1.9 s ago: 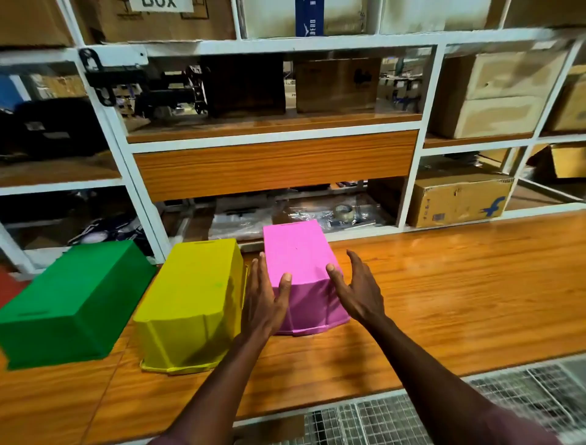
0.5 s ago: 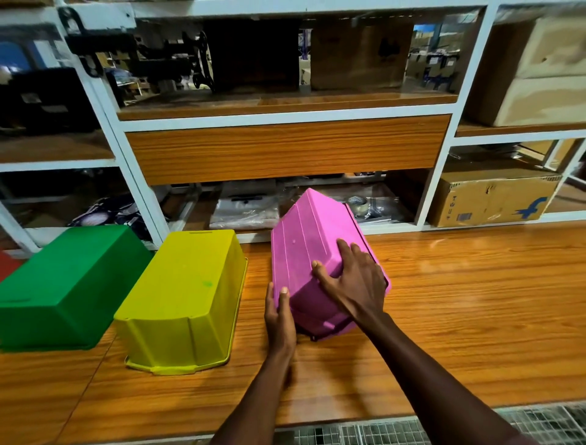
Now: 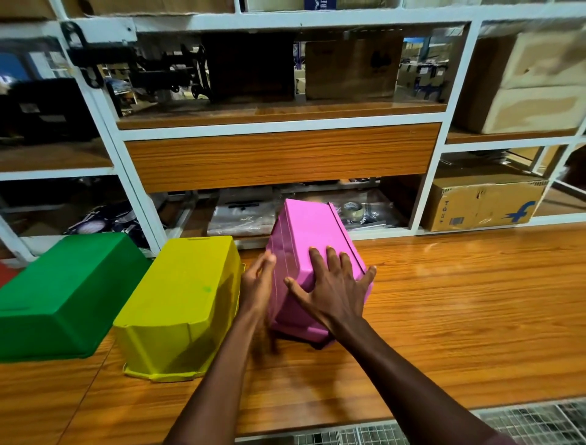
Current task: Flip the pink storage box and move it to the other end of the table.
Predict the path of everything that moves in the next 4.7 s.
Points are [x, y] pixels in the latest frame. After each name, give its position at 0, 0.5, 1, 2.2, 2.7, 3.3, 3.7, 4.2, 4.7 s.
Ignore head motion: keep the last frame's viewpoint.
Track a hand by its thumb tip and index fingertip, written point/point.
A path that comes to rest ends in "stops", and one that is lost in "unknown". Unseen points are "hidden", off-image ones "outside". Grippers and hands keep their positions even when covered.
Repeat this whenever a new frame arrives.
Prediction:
pink storage box: [314, 264] [306, 264] [308, 272] [309, 284] [307, 287] [314, 287] [351, 294] [475, 304] outside
left hand: [273, 260]/[269, 253] [294, 248]/[276, 230] [286, 256]/[274, 235] [273, 291]/[265, 268] [271, 291]/[263, 269] [275, 285]/[277, 268] [310, 288]/[312, 270] [432, 295]/[427, 281] outside
right hand: [287, 277]/[312, 245] [281, 291]/[305, 262] [325, 328]/[331, 309] [323, 336]/[310, 313] [344, 267]/[338, 280] [362, 273]/[352, 268] [405, 281]/[392, 276] [535, 290]/[513, 284] outside

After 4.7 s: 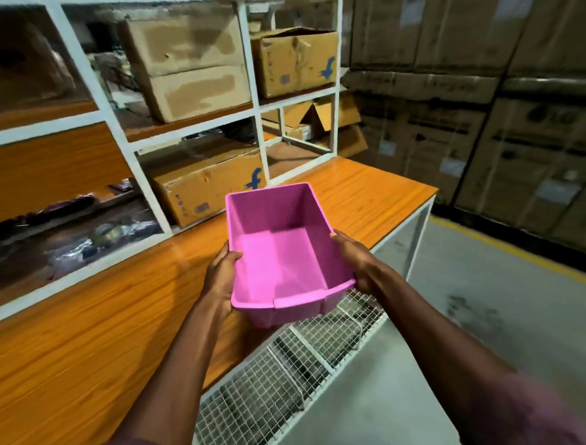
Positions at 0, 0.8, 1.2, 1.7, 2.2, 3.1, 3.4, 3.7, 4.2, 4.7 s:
pink storage box: [284, 254] [391, 211] [410, 183] [391, 161] [378, 148] [367, 145] [364, 145] [364, 144] [364, 145] [375, 135]
left hand: [242, 254]/[243, 248] [357, 206]/[357, 204] [379, 183]/[374, 176] [365, 167]/[362, 161] [356, 156]/[351, 151] [343, 158]/[335, 156] [341, 155]/[332, 156] [340, 155]/[329, 156] [341, 155]/[334, 153] [347, 146]/[332, 149]
right hand: [336, 238]/[324, 240] [440, 202]/[428, 201] [446, 169]/[434, 173] [413, 149]/[404, 152] [390, 139]/[383, 144] [374, 137]/[367, 140] [372, 138]/[364, 141] [371, 137]/[364, 141] [372, 137]/[364, 141] [377, 126]/[373, 128]

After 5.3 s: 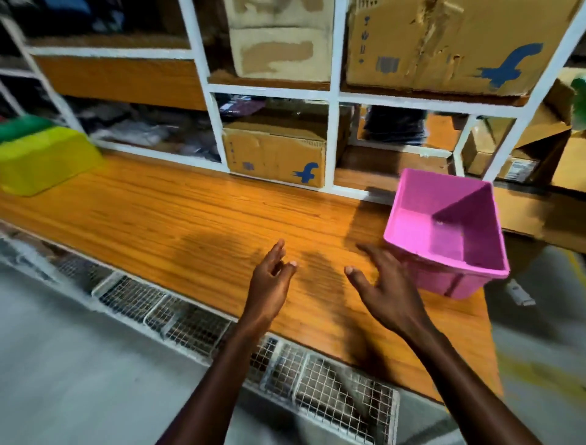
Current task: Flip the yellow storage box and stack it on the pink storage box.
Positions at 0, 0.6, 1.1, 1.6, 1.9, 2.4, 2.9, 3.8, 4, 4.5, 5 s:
left hand: [292, 266]/[281, 241] [102, 438]/[83, 417] [12, 369]/outside outside outside outside outside outside outside outside/[10, 160] outside/[8, 162]
right hand: [344, 271]/[352, 247] [151, 405]/[163, 372] [49, 349]/[65, 326] outside outside outside outside/[7, 176] outside/[33, 164] outside/[30, 162] [3, 172]/[27, 158] outside/[8, 137]

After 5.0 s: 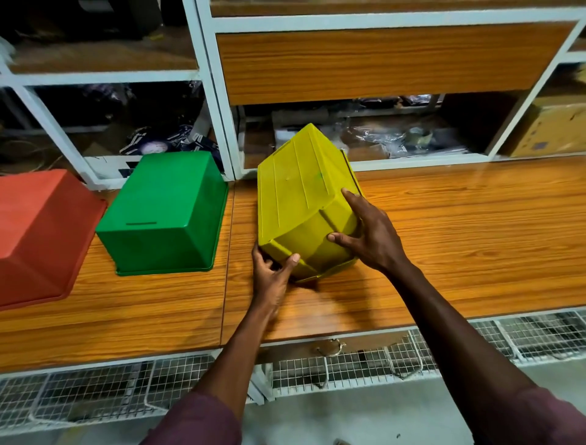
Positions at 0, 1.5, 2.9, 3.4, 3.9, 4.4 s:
yellow storage box: [307, 202] [287, 195] [297, 216] [297, 218] [294, 217] [326, 227]
left hand: [299, 260]/[268, 239] [251, 201]/[248, 181] [251, 233]/[268, 234] [250, 233]/[268, 232] [256, 226]/[268, 225] [280, 237]/[294, 235]
right hand: [327, 236]/[342, 190] [322, 256]/[308, 237] [308, 264]/[307, 240] [354, 202]/[333, 216] [348, 205]/[328, 214] [383, 240]/[365, 238]

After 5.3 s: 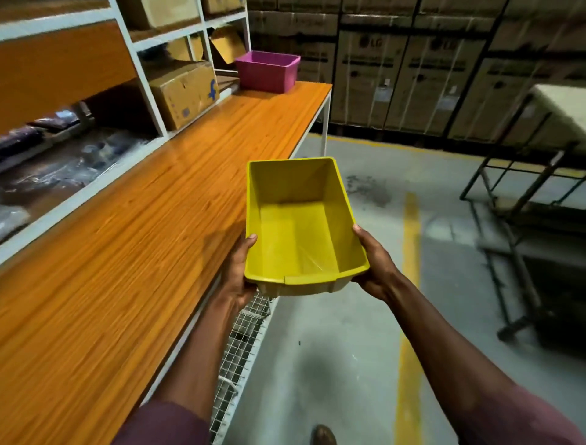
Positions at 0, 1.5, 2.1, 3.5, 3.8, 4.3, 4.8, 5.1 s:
yellow storage box: [300, 226] [360, 131] [364, 95] [327, 27] [316, 22] [303, 16] [291, 22] [289, 24]
left hand: [260, 236]/[265, 232] [338, 127]/[341, 130] [348, 89]/[346, 94] [321, 26]/[313, 31] [308, 23]/[306, 25] [294, 15]/[296, 17] [281, 22]/[283, 25] [278, 24]/[279, 27]
right hand: [354, 226]/[340, 227] [387, 130]/[381, 136] [387, 94]/[381, 100] [341, 23]/[334, 30] [326, 18]/[323, 24] [304, 14]/[300, 20] [292, 20]/[288, 27] [290, 22]/[288, 28]

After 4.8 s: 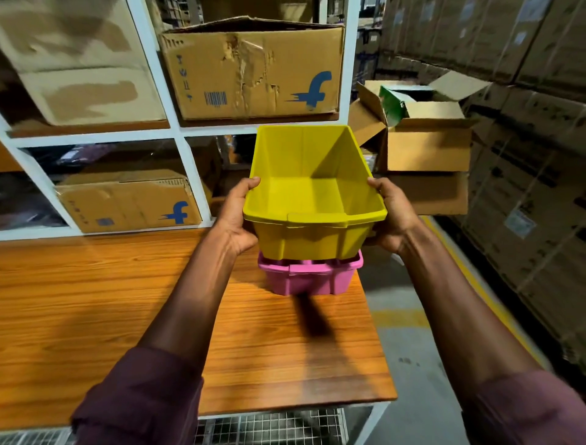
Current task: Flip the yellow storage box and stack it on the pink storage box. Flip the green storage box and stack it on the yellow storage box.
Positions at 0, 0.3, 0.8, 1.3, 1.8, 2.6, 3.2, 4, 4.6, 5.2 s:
yellow storage box: [311, 191] [308, 190] [308, 195] [306, 204] [307, 212] [308, 223] [310, 227] [303, 245] hidden hidden
left hand: [262, 180]/[277, 187] [261, 180]/[274, 187] [263, 185]/[276, 191] [263, 197]/[277, 203] [265, 210]/[266, 211] [267, 231]/[267, 231] [267, 228]/[262, 227] [173, 306]/[154, 294] outside outside
right hand: [369, 180]/[353, 190] [365, 182]/[351, 192] [362, 183]/[347, 194] [356, 196]/[346, 208] [352, 209]/[350, 215] [351, 229]/[351, 228] [353, 227]/[359, 225] [239, 283]/[253, 267] outside outside

